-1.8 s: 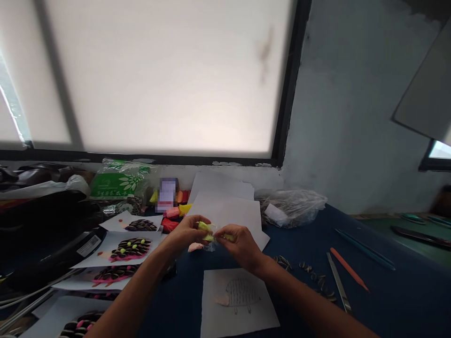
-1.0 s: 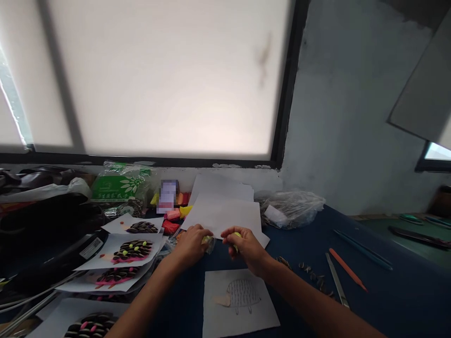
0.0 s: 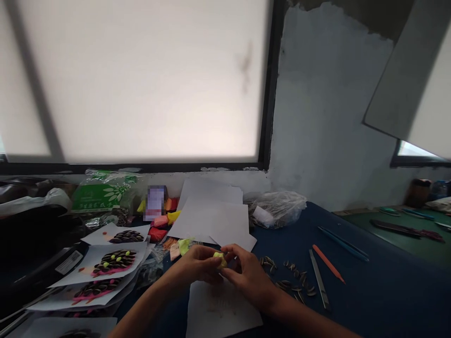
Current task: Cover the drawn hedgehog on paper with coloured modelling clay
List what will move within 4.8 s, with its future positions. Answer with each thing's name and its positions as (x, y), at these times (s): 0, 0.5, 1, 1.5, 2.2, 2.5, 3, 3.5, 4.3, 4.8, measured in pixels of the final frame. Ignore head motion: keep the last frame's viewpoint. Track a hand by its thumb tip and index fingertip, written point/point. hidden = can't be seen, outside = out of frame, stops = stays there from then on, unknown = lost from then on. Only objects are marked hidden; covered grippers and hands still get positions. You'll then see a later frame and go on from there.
piece of yellow-green clay: (220, 258) (220, 247) (221, 246) (221, 246) (216, 246) (220, 248) (219, 254) (216, 247) (217, 246) (219, 249)
left hand: (229, 257)/(227, 266) (223, 248)/(226, 248) (222, 243)/(224, 247) (223, 241)/(224, 241) (226, 251)/(225, 244) (228, 256)/(225, 249) (226, 264)/(220, 264) (227, 251)/(221, 260) (226, 249)/(222, 254) (228, 257)/(222, 261)
right hand: (217, 270)/(216, 259) (220, 252)/(216, 247) (215, 251)/(221, 246) (221, 239)/(216, 243) (221, 243)/(218, 242) (223, 241)/(222, 244) (219, 244)/(220, 252) (222, 241)/(217, 240) (220, 240)/(214, 243) (216, 243)/(218, 251)

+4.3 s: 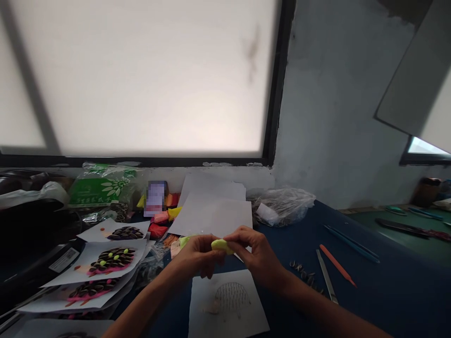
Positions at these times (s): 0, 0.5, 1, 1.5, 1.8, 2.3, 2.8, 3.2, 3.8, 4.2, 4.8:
piece of yellow-green clay: (221, 246) (224, 250) (224, 247) (225, 251) (224, 250) (224, 251) (227, 254) (229, 258) (232, 260) (229, 260) (226, 252)
left hand: (231, 250)/(226, 254) (233, 258)/(226, 262) (227, 243)/(224, 253) (231, 256)/(226, 252) (230, 251)/(224, 254) (227, 240)/(221, 252) (231, 256)/(223, 258) (232, 255)/(225, 264) (233, 254)/(226, 262) (235, 261)/(228, 262) (231, 253)/(225, 257)
right hand: (225, 240)/(218, 243) (221, 243)/(222, 251) (225, 240)/(220, 240) (223, 244)/(222, 247) (224, 244)/(219, 246) (222, 247)/(220, 239) (221, 246)/(223, 253) (224, 242)/(221, 247) (225, 240)/(221, 244) (223, 245)/(223, 254) (223, 244)/(225, 249)

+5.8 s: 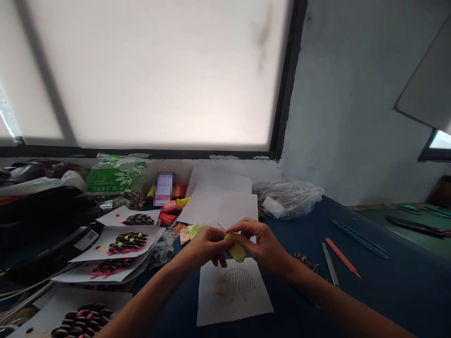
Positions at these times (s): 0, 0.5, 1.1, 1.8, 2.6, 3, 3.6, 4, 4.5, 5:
piece of yellow-green clay: (236, 249) (233, 250) (235, 243) (233, 237) (236, 248) (235, 242) (238, 245) (240, 247) (238, 242) (235, 238)
left hand: (240, 240)/(236, 250) (240, 239)/(234, 248) (239, 234)/(234, 239) (237, 218)/(235, 227) (241, 239)/(238, 242) (240, 242)/(237, 239) (237, 228)/(241, 241) (242, 235)/(244, 244) (239, 235)/(238, 240) (238, 231)/(238, 239)
right hand: (231, 235)/(225, 233) (232, 235)/(229, 243) (234, 229)/(233, 235) (234, 225)/(237, 234) (232, 231)/(231, 236) (233, 228)/(232, 234) (235, 229)/(234, 237) (235, 230)/(232, 236) (236, 228)/(234, 236) (235, 228)/(230, 230)

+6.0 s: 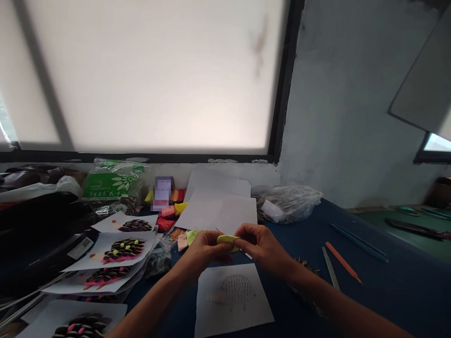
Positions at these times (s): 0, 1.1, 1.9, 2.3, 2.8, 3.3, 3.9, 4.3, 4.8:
piece of yellow-green clay: (228, 241) (229, 250) stops
left hand: (237, 243)/(236, 245) (239, 250)/(237, 253) (247, 253)/(244, 257) (248, 261)/(245, 263) (246, 250)/(236, 249) (244, 241)/(241, 240) (241, 238)/(239, 243) (241, 238)/(239, 248) (239, 239)/(235, 246)
right hand: (232, 238)/(233, 246) (238, 242)/(233, 253) stops

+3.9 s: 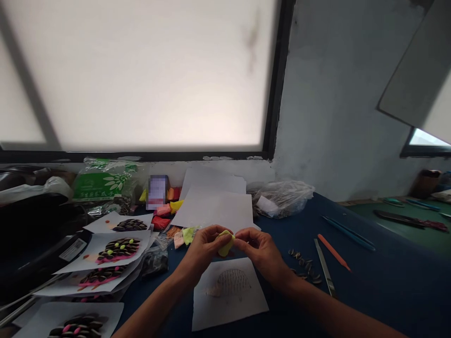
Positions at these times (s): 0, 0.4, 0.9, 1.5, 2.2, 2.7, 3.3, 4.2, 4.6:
piece of yellow-green clay: (225, 244) (226, 244) (225, 247) (228, 247) (231, 253) (230, 253) (229, 257) (232, 256) (232, 254)
left hand: (236, 233)/(234, 238) (236, 232)/(235, 242) (234, 233)/(231, 241) (240, 248)/(233, 244) (237, 248)/(232, 250) (233, 244)/(231, 248) (234, 246)/(230, 247) (236, 256)/(230, 257) (236, 250)/(229, 255)
right hand: (232, 238)/(233, 242) (232, 238)/(234, 241) (232, 239)/(232, 247) (234, 236)/(234, 244) (233, 241)/(230, 251) (233, 241)/(233, 250) (232, 244)/(232, 254) (231, 242)/(231, 253) (232, 241)/(230, 250)

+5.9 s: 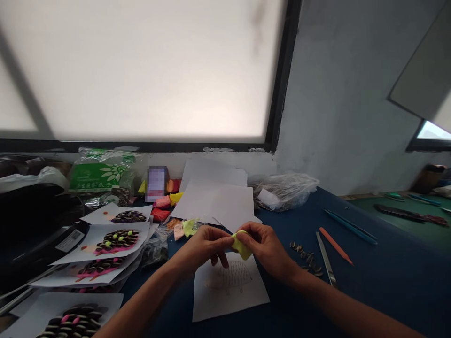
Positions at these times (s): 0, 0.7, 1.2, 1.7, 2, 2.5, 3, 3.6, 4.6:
piece of yellow-green clay: (242, 245) (241, 247) (241, 248) (238, 236) (234, 242) (234, 248) (236, 248) (238, 256) (239, 253)
left hand: (240, 239)/(240, 250) (236, 239)/(234, 248) (239, 241)/(238, 249) (236, 235)/(238, 239) (234, 233)/(234, 237) (236, 235)/(234, 244) (243, 248)/(235, 247) (246, 248)/(241, 255) (247, 245)/(246, 240)
right hand: (235, 232)/(235, 243) (234, 234)/(229, 241) (234, 233)/(226, 239) (235, 233)/(233, 231) (232, 239)/(233, 239) (233, 252)/(236, 252) (239, 246)/(233, 242) (241, 246)/(230, 247) (246, 238)/(239, 243)

